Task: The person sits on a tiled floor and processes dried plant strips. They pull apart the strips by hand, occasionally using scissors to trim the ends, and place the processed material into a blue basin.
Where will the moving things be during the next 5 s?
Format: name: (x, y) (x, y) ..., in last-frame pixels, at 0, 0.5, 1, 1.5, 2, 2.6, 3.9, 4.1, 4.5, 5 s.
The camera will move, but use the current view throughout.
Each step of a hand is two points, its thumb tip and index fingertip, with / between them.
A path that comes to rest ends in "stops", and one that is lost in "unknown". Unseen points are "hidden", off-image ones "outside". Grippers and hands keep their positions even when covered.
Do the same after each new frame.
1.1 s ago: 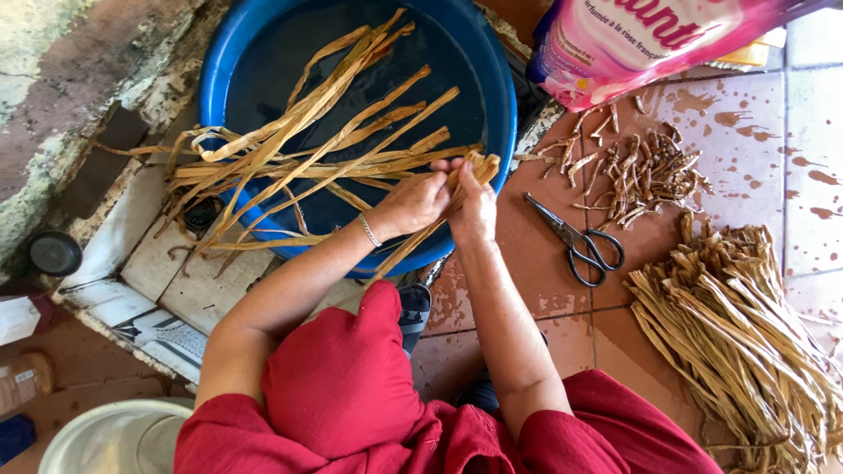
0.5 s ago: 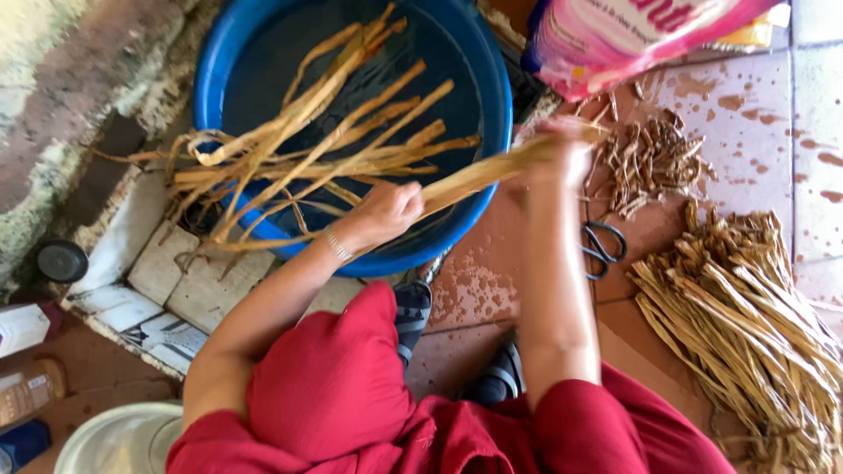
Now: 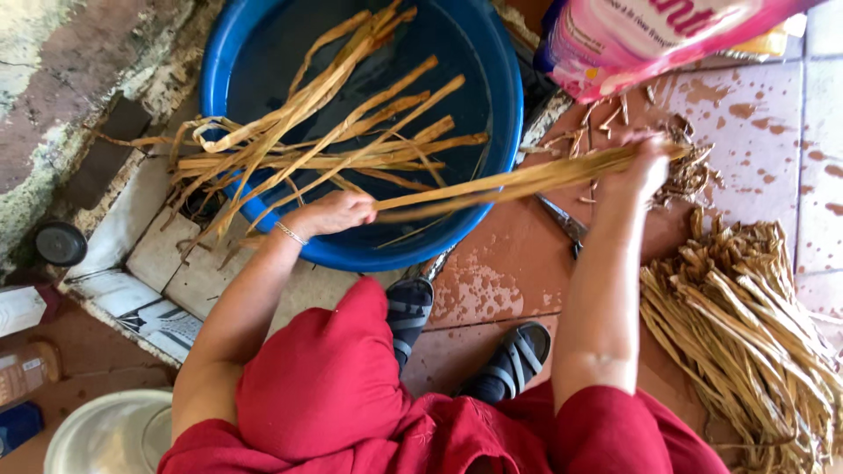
bundle of dried plant strips: (527, 179) (447, 215) (430, 212) (452, 186) (445, 191) (493, 170) (461, 192) (461, 189) (445, 196) (485, 170)
pale dried plant strip: (350, 159) (350, 159) (347, 151) (355, 184) hidden hidden hidden hidden hidden hidden
tan dried plant strip: (340, 130) (340, 130) (340, 130) (340, 130) (340, 130) (340, 130) (374, 164) (384, 180) hidden hidden
left hand: (372, 209)/(368, 221) (418, 144)/(421, 136) (406, 153)/(406, 150) (412, 164)/(411, 155) (448, 164)/(443, 157) (427, 188)/(419, 194) (413, 166)/(408, 160) (426, 186)/(419, 178) (455, 162)/(459, 157) (441, 185)/(434, 188)
right hand: (656, 134)/(647, 135) (476, 170)/(467, 175) (437, 183)/(440, 174) (486, 139)/(483, 135) (462, 147)/(450, 136) (601, 118)/(588, 120) (496, 133)/(488, 132) (495, 132)/(488, 125) (467, 145)/(455, 146) (579, 118)/(569, 120)

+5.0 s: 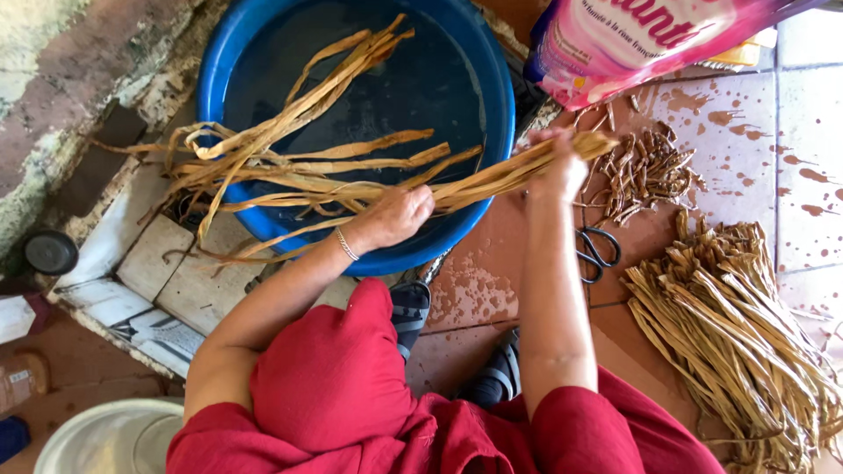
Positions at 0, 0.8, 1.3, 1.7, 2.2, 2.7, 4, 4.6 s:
bundle of dried plant strips: (474, 187) (509, 218) (462, 254) (455, 232) (454, 223) (492, 190) (614, 250) (562, 228)
tan dried plant strip: (329, 154) (329, 154) (331, 172) (349, 195) hidden hidden hidden hidden
small bunch of dried plant strips: (336, 188) (336, 188) (336, 188) (336, 188) (336, 188) (334, 194) (333, 182) (308, 160)
left hand: (432, 203)/(425, 206) (338, 149)/(336, 159) (381, 174)/(383, 169) (437, 171)/(433, 166) (463, 183)/(464, 181) (443, 194)/(436, 193) (409, 220)/(405, 169) (382, 153)/(370, 133)
right hand: (563, 134)/(554, 137) (537, 150)/(537, 156) (466, 196)/(473, 199) (476, 172)/(470, 164) (486, 160)/(476, 162) (576, 130)/(569, 132) (709, 154)/(694, 192) (632, 140)/(614, 165)

